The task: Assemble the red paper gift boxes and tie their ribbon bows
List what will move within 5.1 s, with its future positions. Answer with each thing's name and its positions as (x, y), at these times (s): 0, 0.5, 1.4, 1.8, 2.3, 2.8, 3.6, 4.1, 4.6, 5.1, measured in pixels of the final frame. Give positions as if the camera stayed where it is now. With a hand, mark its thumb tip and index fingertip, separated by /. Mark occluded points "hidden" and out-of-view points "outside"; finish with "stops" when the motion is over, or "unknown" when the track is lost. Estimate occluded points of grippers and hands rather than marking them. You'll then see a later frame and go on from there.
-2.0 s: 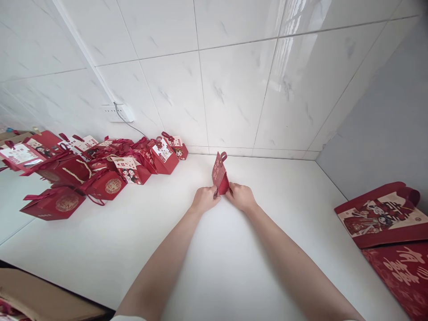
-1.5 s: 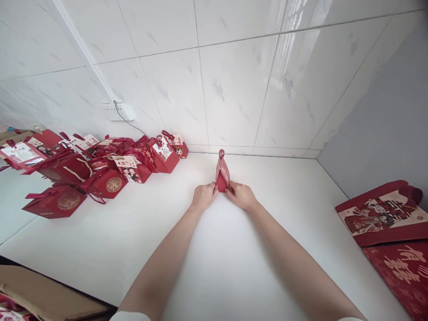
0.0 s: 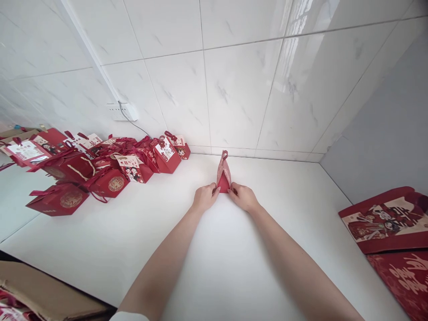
red triangular gift box with loop tab: (224, 177) (228, 174) (225, 180) (230, 196) (237, 206) (236, 212) (231, 204) (232, 201) (229, 198) (235, 203)
left hand: (219, 188)/(216, 193) (223, 188)/(217, 185) (208, 173)/(209, 170) (228, 177)/(228, 180) (235, 177)/(231, 185) (234, 173)/(232, 180) (230, 189)/(229, 190) (229, 179)/(227, 180) (227, 167)/(226, 170) (237, 188)/(235, 190)
right hand: (230, 191)/(234, 195) (243, 177)/(245, 170) (255, 170)/(246, 175) (239, 177)/(240, 176) (244, 184)/(239, 184) (245, 181)/(237, 180) (241, 189)/(236, 189) (239, 184)/(230, 177) (237, 181)/(231, 171) (245, 187)/(244, 190)

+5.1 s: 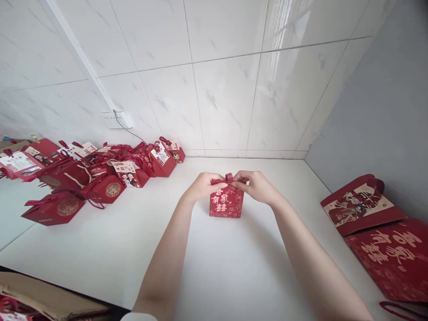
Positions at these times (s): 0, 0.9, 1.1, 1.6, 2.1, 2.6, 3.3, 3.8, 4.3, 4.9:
red triangular gift box with loop tab: (226, 199) (228, 200) (228, 200) (231, 189) (230, 175) (228, 182) (231, 207) (231, 196) (228, 198) (225, 185)
left hand: (227, 184)/(226, 187) (225, 189)/(228, 188) (226, 186)/(227, 189) (214, 201)/(219, 177) (217, 181)/(217, 181) (214, 181)/(220, 185) (227, 215)/(225, 204) (214, 205)/(221, 202) (229, 216)/(222, 195) (216, 203)/(217, 192)
right hand: (235, 183)/(234, 186) (236, 186)/(232, 189) (234, 186)/(233, 189) (237, 185)/(235, 166) (246, 180)/(245, 179) (246, 180)/(240, 188) (248, 214)/(250, 216) (250, 209)/(243, 208) (234, 216)/(239, 192) (243, 211)/(235, 197)

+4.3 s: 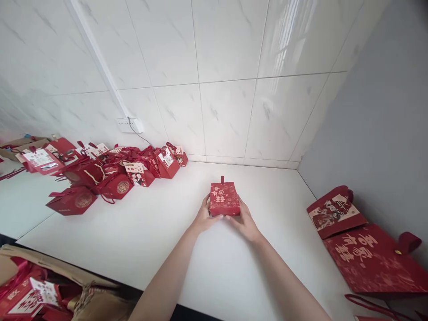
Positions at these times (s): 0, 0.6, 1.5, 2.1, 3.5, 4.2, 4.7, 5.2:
red triangular gift box with loop tab: (224, 199) (222, 187) (225, 193) (222, 179) (217, 192) (224, 189) (217, 178) (204, 178)
left hand: (224, 214)/(219, 196) (213, 203)/(215, 193) (221, 208)/(211, 189) (219, 178)/(218, 181) (201, 193)/(202, 195) (215, 184)/(211, 191) (205, 165)/(210, 170) (198, 165)/(201, 168)
right hand: (228, 215)/(234, 195) (236, 211)/(230, 198) (232, 196)/(230, 197) (226, 174)/(226, 180) (229, 195)/(234, 201) (240, 189)/(241, 189) (229, 168)/(227, 171) (215, 188)/(208, 180)

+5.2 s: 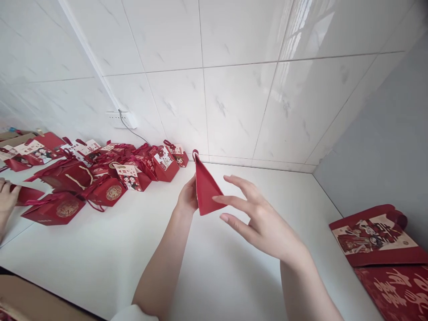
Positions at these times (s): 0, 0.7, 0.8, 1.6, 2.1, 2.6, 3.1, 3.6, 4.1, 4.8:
red triangular gift box with loop tab: (208, 189) (217, 189) (216, 187) (224, 172) (222, 172) (223, 172) (221, 197) (220, 207) stops
left hand: (201, 172)/(205, 177) (205, 171)/(215, 171) (203, 170)/(214, 171) (203, 171)/(209, 168) (198, 168)/(205, 166) (206, 171)/(211, 168) (199, 202)/(196, 195) (218, 199)/(220, 201) (217, 195)/(222, 197) (223, 198)/(223, 200)
right hand: (226, 216)/(216, 201) (214, 204)/(219, 174) (222, 196)/(224, 172) (240, 179)/(238, 179) (236, 187)/(237, 187) (235, 192)/(235, 192) (249, 202)/(247, 196) (234, 196)/(229, 198) (234, 197)/(225, 201) (227, 204)/(225, 198)

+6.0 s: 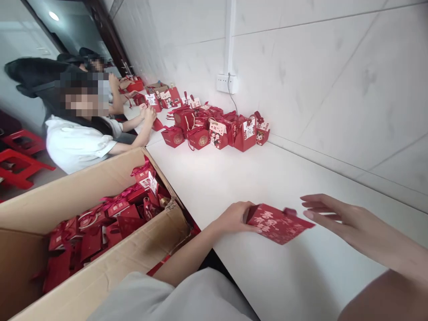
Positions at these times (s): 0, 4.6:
right hand: (313, 215)/(303, 200) (259, 190)/(257, 196)

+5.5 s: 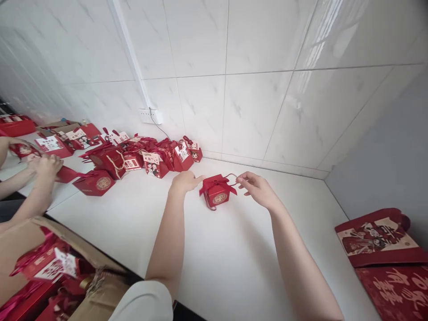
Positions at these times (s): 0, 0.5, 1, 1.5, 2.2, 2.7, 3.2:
left hand: (208, 176)/(197, 187) (215, 185)/(223, 185) (218, 184)/(225, 187) (221, 190)/(218, 191) (224, 192)/(218, 192) stops
right hand: (240, 180)/(238, 183) (236, 185)/(230, 188) (240, 188)/(236, 187) (210, 209)/(209, 208) (222, 214)/(212, 211) (225, 212)/(217, 215) (234, 198)/(231, 204)

